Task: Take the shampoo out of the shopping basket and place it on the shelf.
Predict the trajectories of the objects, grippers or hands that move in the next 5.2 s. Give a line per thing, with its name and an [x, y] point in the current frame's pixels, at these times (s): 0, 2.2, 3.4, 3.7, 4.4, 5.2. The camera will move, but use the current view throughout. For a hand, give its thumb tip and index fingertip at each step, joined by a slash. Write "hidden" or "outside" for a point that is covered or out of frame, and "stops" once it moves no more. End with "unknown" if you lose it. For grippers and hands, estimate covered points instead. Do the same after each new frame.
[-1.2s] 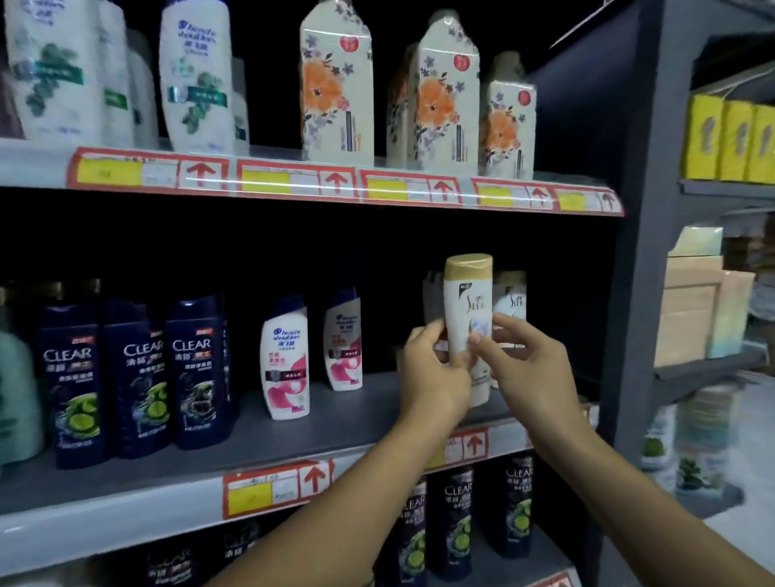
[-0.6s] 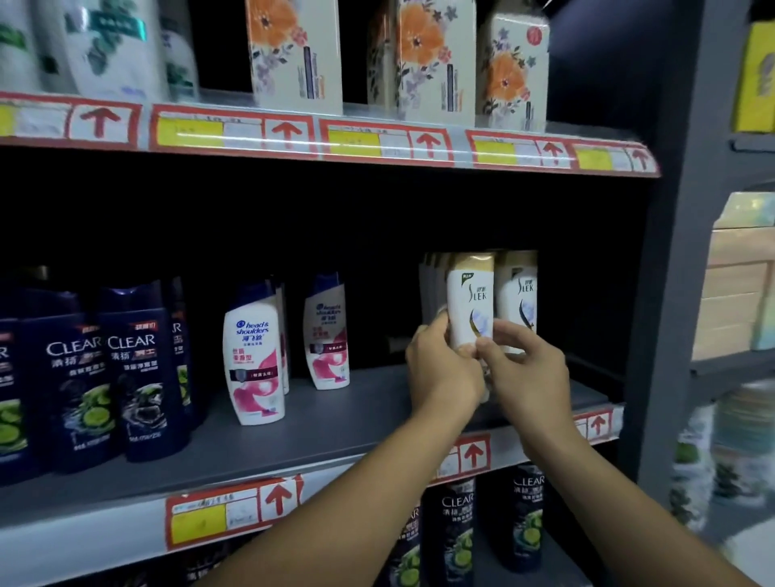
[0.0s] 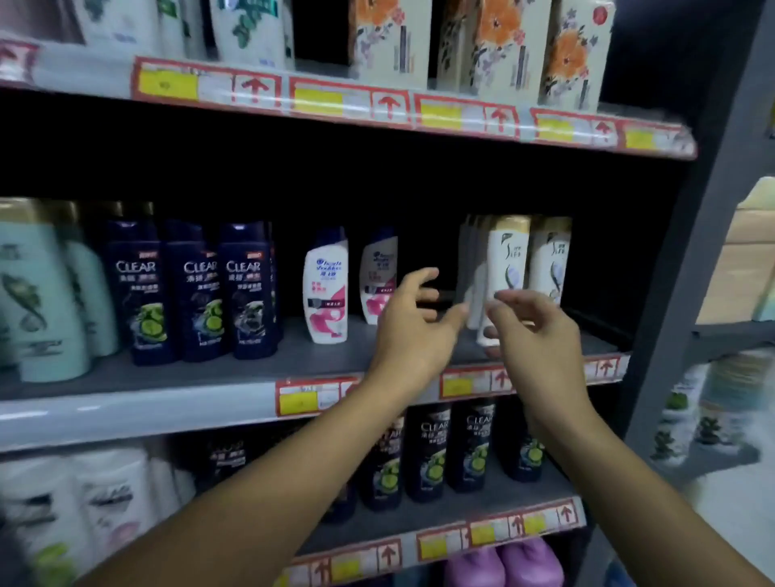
small navy Clear shampoo bottle: hidden outside outside outside outside [109, 491]
left hand: [467, 301]/[439, 266] outside outside outside outside outside/[59, 530]
right hand: [491, 298]/[490, 294] outside outside outside outside outside/[262, 554]

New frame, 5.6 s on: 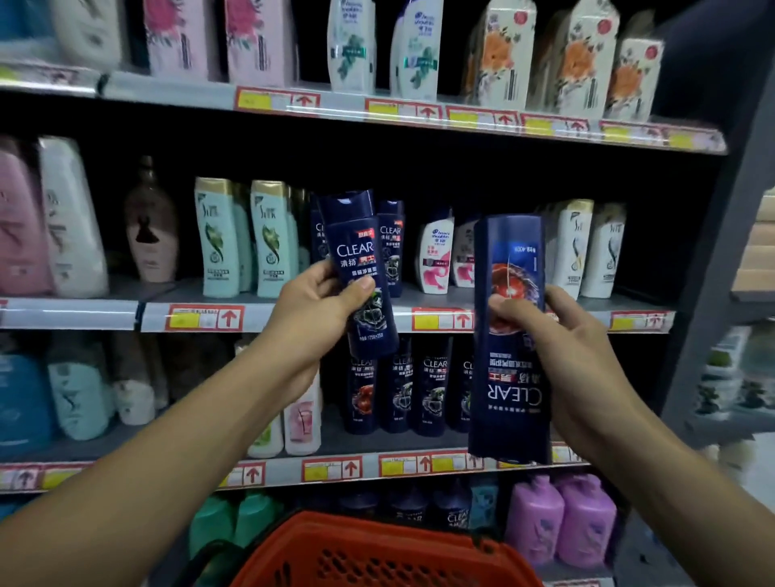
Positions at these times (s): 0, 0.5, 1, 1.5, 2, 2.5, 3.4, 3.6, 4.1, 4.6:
small navy Clear shampoo bottle: [361, 274] [337, 241] [383, 253] [392, 244] stops
large navy Clear shampoo bottle with red graphic: [511, 339] [490, 280] [469, 296] [467, 299] [435, 438] [396, 438] [377, 384] [379, 380] [363, 383] [355, 384]
left hand: [369, 281]/[359, 258] [349, 234]/[334, 219] [387, 248]/[367, 230] [427, 269]/[419, 263] [412, 514]/[394, 455] [371, 395]/[371, 385] [373, 413]/[365, 378] [367, 408]/[363, 374] [362, 408]/[352, 378] [376, 468]/[357, 440]
right hand: [492, 302]/[497, 285] [480, 257]/[485, 239] [460, 276]/[464, 258] [459, 273]/[458, 264] [444, 414]/[445, 405] [420, 517]/[423, 487] [363, 435]/[379, 401] [360, 424]/[370, 395] [356, 427]/[369, 402] [392, 489]/[399, 478]

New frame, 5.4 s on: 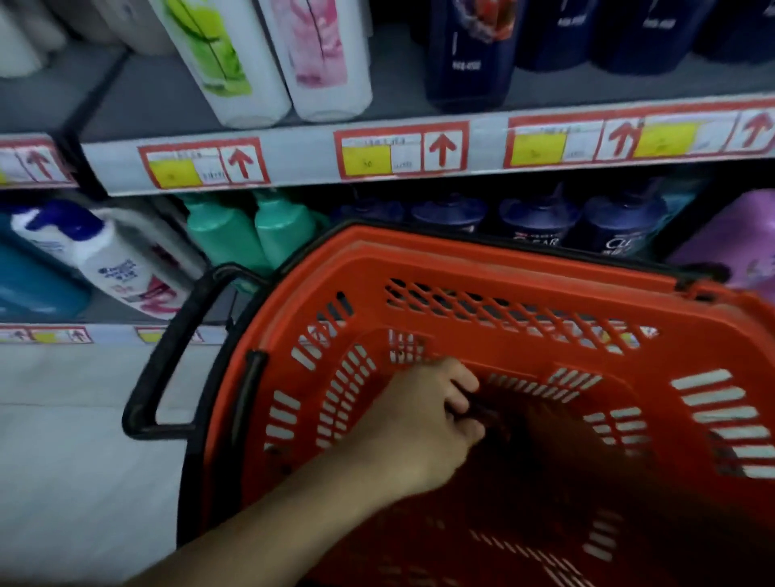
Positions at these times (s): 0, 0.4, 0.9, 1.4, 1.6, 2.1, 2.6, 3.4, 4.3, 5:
navy Clear shampoo bottle with red graphic: [487, 418] [570, 437] hidden outside outside outside outside outside outside outside
left hand: [477, 420]/[479, 385] [549, 419]/[555, 326] [606, 281]/[633, 152] [651, 47]/outside outside outside outside outside unknown
right hand: [516, 442]/[519, 414] [590, 411]/[557, 384] unknown

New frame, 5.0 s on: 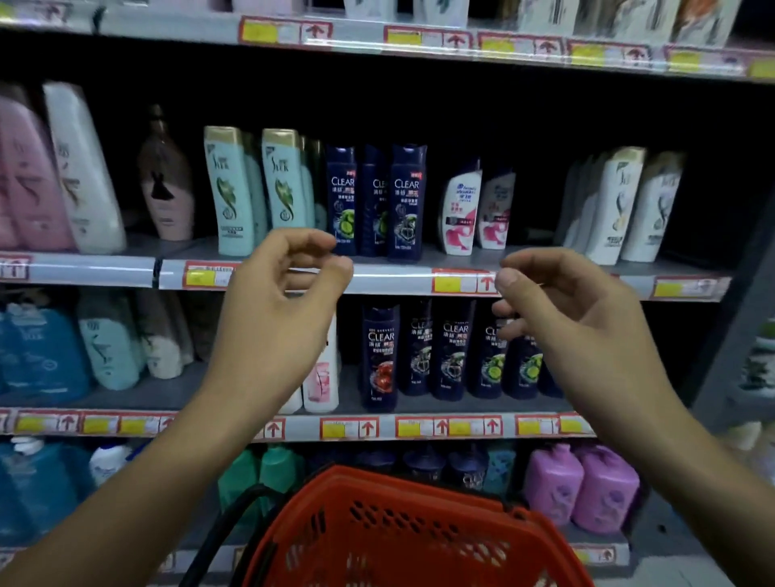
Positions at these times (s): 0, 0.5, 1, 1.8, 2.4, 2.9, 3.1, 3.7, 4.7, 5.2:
small navy Clear shampoo bottle: [407, 202] [407, 202] [407, 202] [407, 202] [407, 202] [407, 210] [409, 214] [351, 196] [342, 184] [342, 184]
left hand: [343, 252]/[339, 240] [377, 176]/[369, 164] outside/[377, 14] outside [403, 110]/[393, 104] [364, 171]/[357, 163] [361, 182]/[355, 172] [349, 184]/[337, 173] [359, 180]/[338, 170] [474, 177]/[459, 163]
right hand: [506, 274]/[500, 273] [466, 171]/[463, 167] outside outside [476, 138]/[483, 148] [394, 192]/[420, 191] [398, 200]/[412, 204] [353, 202]/[366, 200] [376, 202]/[379, 202] [465, 197]/[481, 193]

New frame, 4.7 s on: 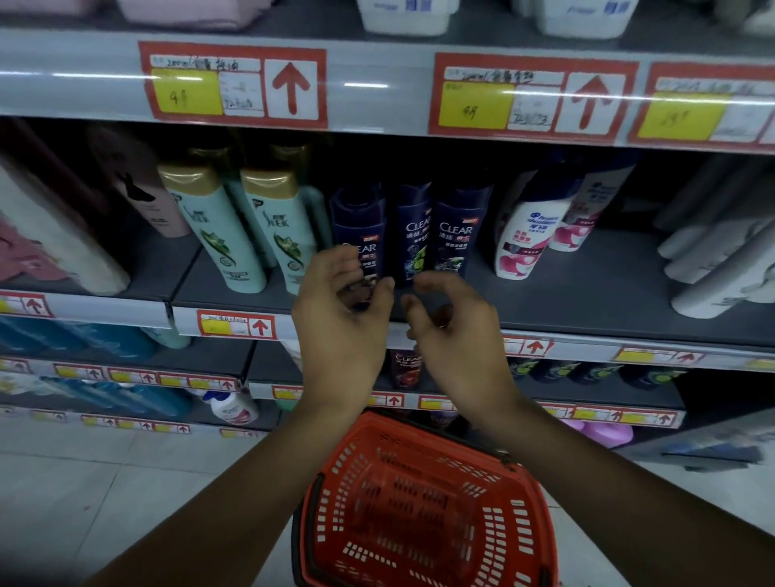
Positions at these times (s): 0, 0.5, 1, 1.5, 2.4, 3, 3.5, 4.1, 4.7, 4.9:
left hand: [386, 277]/[358, 251] [556, 265]/[542, 224] [550, 280]/[529, 220] [534, 273]/[511, 223] unknown
right hand: [410, 295]/[414, 277] [540, 248]/[567, 228] [529, 240]/[540, 223] [538, 241]/[552, 225] unknown

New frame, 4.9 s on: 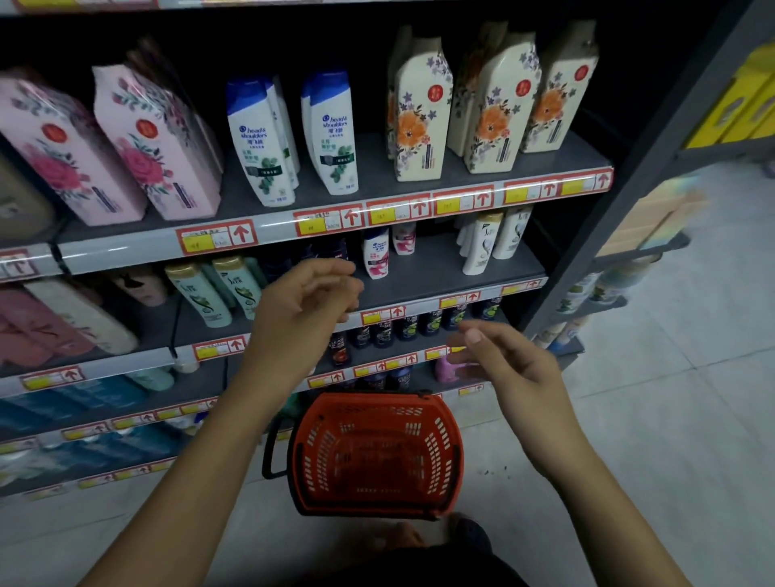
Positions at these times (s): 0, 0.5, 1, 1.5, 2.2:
left hand: [352, 282]/[358, 270] [476, 278]/[473, 269] [478, 256]/[467, 242] [480, 256]/[467, 242] [380, 265]/[374, 248]
right hand: [473, 338]/[457, 328] [497, 309]/[493, 300] [488, 255]/[499, 245] [494, 249]/[503, 248] [380, 260]/[381, 241]

